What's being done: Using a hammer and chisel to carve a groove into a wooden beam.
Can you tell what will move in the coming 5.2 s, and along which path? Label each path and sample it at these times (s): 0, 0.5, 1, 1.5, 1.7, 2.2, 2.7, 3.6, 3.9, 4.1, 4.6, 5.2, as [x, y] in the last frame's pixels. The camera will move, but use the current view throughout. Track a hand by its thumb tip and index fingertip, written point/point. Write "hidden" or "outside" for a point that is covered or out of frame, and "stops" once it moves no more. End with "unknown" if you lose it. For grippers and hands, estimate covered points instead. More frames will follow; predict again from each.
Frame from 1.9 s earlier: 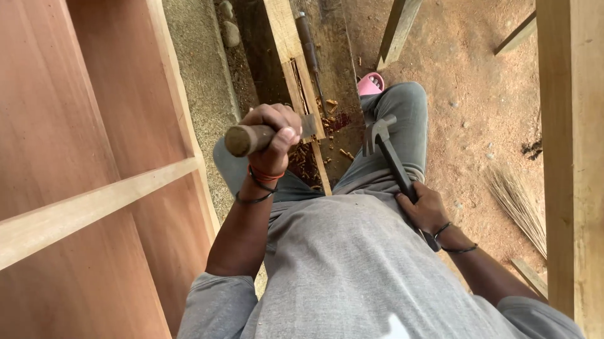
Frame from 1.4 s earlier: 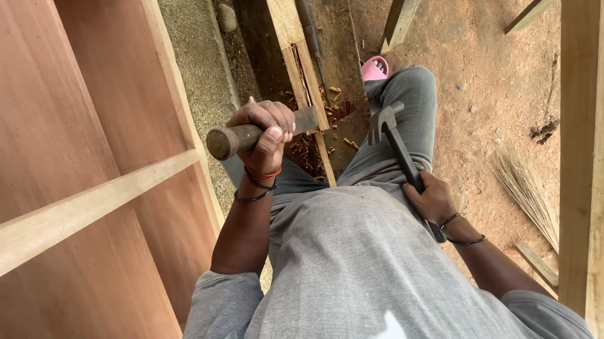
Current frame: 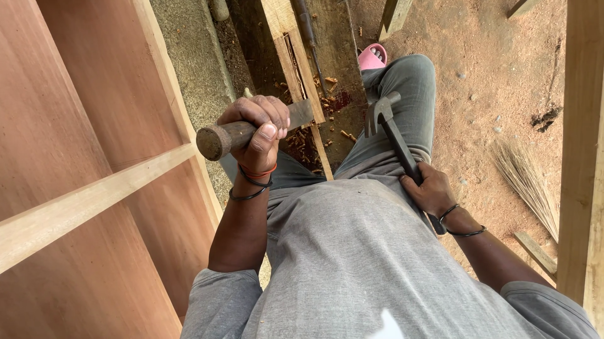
claw hammer with black handle: [400, 147] [400, 147] [400, 147] [405, 113] [424, 75] [340, 141] [333, 162] [361, 146] [377, 166] [359, 146] [373, 138] [382, 139]
wide chisel with round wooden handle: [252, 130] [251, 131] [249, 129] [251, 119] [257, 121] [271, 120] [284, 120] hidden hidden hidden hidden hidden
left hand: [273, 125]/[266, 130] [269, 125]/[264, 129] [267, 122]/[262, 127] [282, 109]/[275, 115] [291, 111]/[283, 117] [311, 116]/[294, 113] [324, 115]/[310, 119] [333, 119]/[321, 117] [327, 115]/[320, 105] [324, 116]/[321, 100] [329, 106]/[328, 85] [318, 94]/[322, 70]
right hand: [401, 178]/[414, 180] [402, 178]/[415, 179] [401, 177]/[414, 180] [405, 154]/[419, 157] [420, 138]/[436, 132] [406, 193]/[427, 159] [418, 203]/[444, 176] [434, 209]/[461, 178] [456, 232]/[498, 194] [432, 201]/[467, 184] [438, 203]/[469, 168] [449, 216]/[484, 177]

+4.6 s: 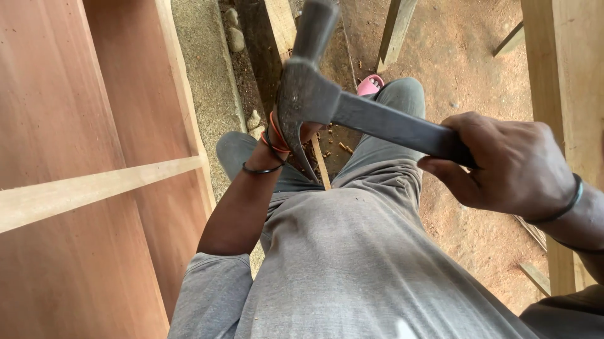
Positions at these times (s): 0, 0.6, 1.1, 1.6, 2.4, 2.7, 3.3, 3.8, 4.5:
claw hammer with black handle: [363, 115] [370, 113] [367, 123] [365, 129] [415, 94] [412, 96] [388, 103] [349, 130] [343, 128]
wide chisel with round wooden handle: hidden hidden hidden hidden [280, 93] [282, 93] [286, 94] [260, 91] hidden
left hand: [327, 104]/[326, 86] [317, 91]/[321, 72] [304, 107]/[314, 93] [343, 131]/[333, 114] [312, 100]/[303, 103] [314, 99]/[305, 102] [312, 99]/[309, 88] [277, 106]/[285, 86] [308, 104]/[309, 87]
right hand: [422, 169]/[447, 136] [432, 177]/[460, 141] [426, 177]/[453, 149] [416, 182]/[440, 165] [442, 167]/[467, 153] [439, 169]/[465, 151] [432, 176]/[454, 147] [411, 187]/[433, 152] [409, 185]/[434, 151]

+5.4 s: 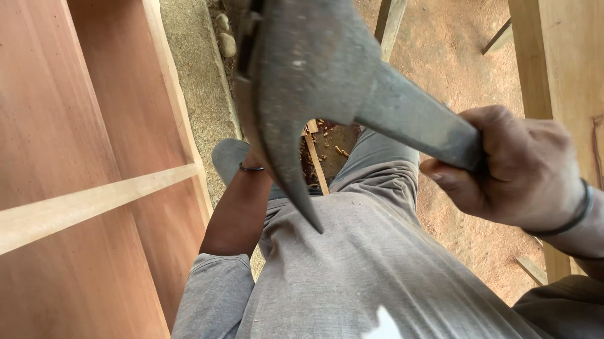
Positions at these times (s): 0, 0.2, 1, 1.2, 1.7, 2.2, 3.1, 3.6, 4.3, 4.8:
claw hammer with black handle: [373, 96] [346, 111] [402, 107] [406, 155] [391, 152] [393, 152] [394, 156] [400, 101] [337, 132] [346, 131]
wide chisel with round wooden handle: hidden hidden [288, 102] [271, 81] [258, 124] [258, 124] [269, 111] [280, 115] hidden hidden
left hand: [320, 100]/[314, 86] [325, 98]/[321, 87] [318, 104]/[309, 108] [299, 82]/[292, 88] [291, 123]/[283, 128] [290, 122]/[282, 127] [300, 114]/[293, 117] [312, 119]/[303, 120] [274, 97]/[287, 90] [273, 99]/[290, 85]
right hand: [426, 170]/[457, 133] [403, 165]/[432, 145] [407, 158]/[425, 160] [399, 183]/[414, 188] [394, 181]/[408, 182] [395, 180]/[409, 185] [394, 183]/[408, 188] [407, 154]/[431, 152] [419, 149]/[445, 139] [423, 151]/[441, 144]

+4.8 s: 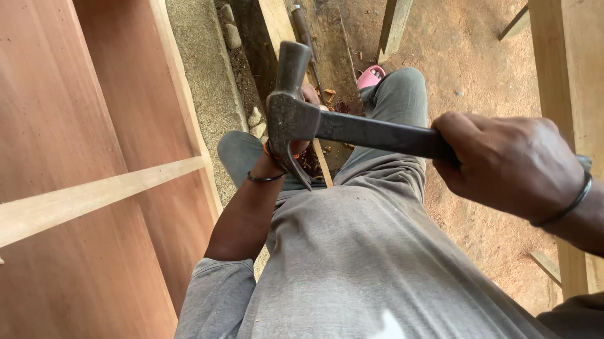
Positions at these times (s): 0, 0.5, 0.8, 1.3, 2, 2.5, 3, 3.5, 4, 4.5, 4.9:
claw hammer with black handle: [354, 130] [358, 126] [377, 114] [412, 119] [356, 137] [402, 95] [356, 116] [332, 134] [336, 129] [335, 135] [335, 137]
wide chisel with round wooden handle: hidden hidden hidden hidden hidden [280, 116] [266, 109] [274, 108] [282, 107] [289, 106] [287, 106]
left hand: [278, 95]/[296, 80] [281, 89]/[299, 85] [277, 91]/[301, 85] [278, 97]/[304, 89] [315, 127]/[307, 117] [310, 113]/[301, 118] [314, 115]/[292, 86] [306, 115]/[305, 111] [315, 115]/[306, 109] [324, 117]/[314, 116] [322, 114]/[312, 113]
right hand: [435, 153]/[454, 145] [429, 147]/[459, 142] [444, 136]/[469, 124] [449, 135]/[481, 126] [416, 162]/[427, 149] [439, 146]/[455, 136] [427, 153]/[442, 141] [425, 151]/[444, 141] [422, 151]/[444, 138] [424, 155]/[446, 141] [417, 159]/[443, 140]

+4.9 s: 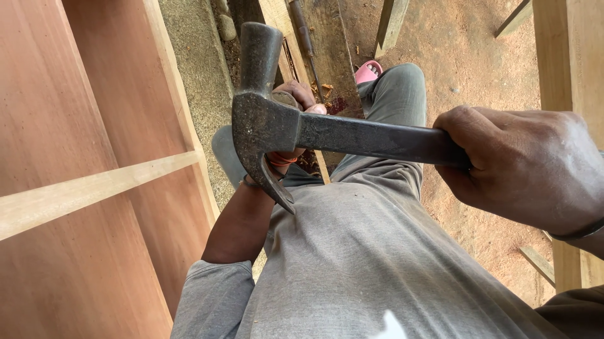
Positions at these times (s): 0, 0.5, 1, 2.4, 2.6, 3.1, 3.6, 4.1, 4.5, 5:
claw hammer with black handle: [335, 134] [341, 124] [351, 115] [339, 127] [336, 127] [344, 120] [348, 117] [355, 122] [373, 127] [385, 131]
left hand: [322, 109]/[312, 108] [326, 110]/[315, 101] [300, 118]/[297, 95] [301, 120]/[297, 94] [310, 115]/[303, 99] [312, 111]/[309, 92] [307, 120]/[300, 94] [303, 126]/[294, 94] [302, 108]/[304, 90] [315, 113]/[318, 103]
right hand: [421, 157]/[447, 138] [442, 148]/[460, 140] [441, 146]/[464, 134] [441, 154]/[457, 142] [439, 155]/[456, 141] [445, 149]/[458, 137] [450, 149]/[465, 140] [444, 147]/[463, 131] [461, 150]/[479, 136] [449, 144]/[469, 132]

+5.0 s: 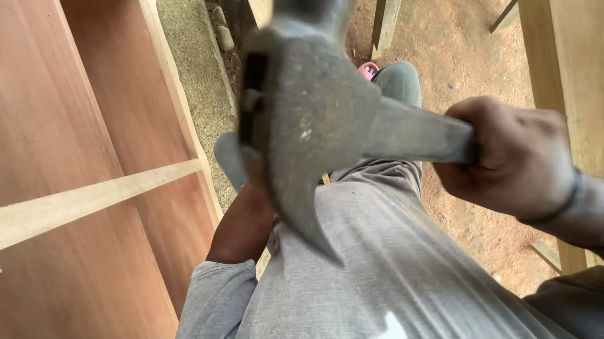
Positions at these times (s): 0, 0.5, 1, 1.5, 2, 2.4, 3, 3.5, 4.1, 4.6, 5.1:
claw hammer with black handle: [373, 127] [390, 80] [382, 84] [337, 128] [359, 136] [367, 96] [362, 102] [339, 111] [354, 117] [342, 110] [377, 71]
wide chisel with round wooden handle: hidden [270, 106] [282, 95] [275, 90] [267, 85] [262, 81] [276, 83] hidden hidden hidden [272, 90]
left hand: [311, 117]/[313, 107] [311, 110]/[304, 116] [312, 96]/[303, 97] [266, 94]/[255, 89] [274, 109]/[294, 97] [288, 77]/[285, 81] [314, 96]/[311, 88] [307, 103]/[298, 79] [314, 97]/[307, 74] [315, 99]/[295, 80] [301, 85]/[293, 89]
right hand: [434, 135]/[452, 123] [438, 137]/[457, 130] [438, 131]/[455, 118] [429, 135]/[446, 117] [430, 127]/[447, 118] [427, 131]/[439, 125] [424, 133]/[437, 118] [419, 117]/[433, 113] [413, 120]/[427, 121] [410, 128]/[419, 119] [418, 121]/[441, 108]

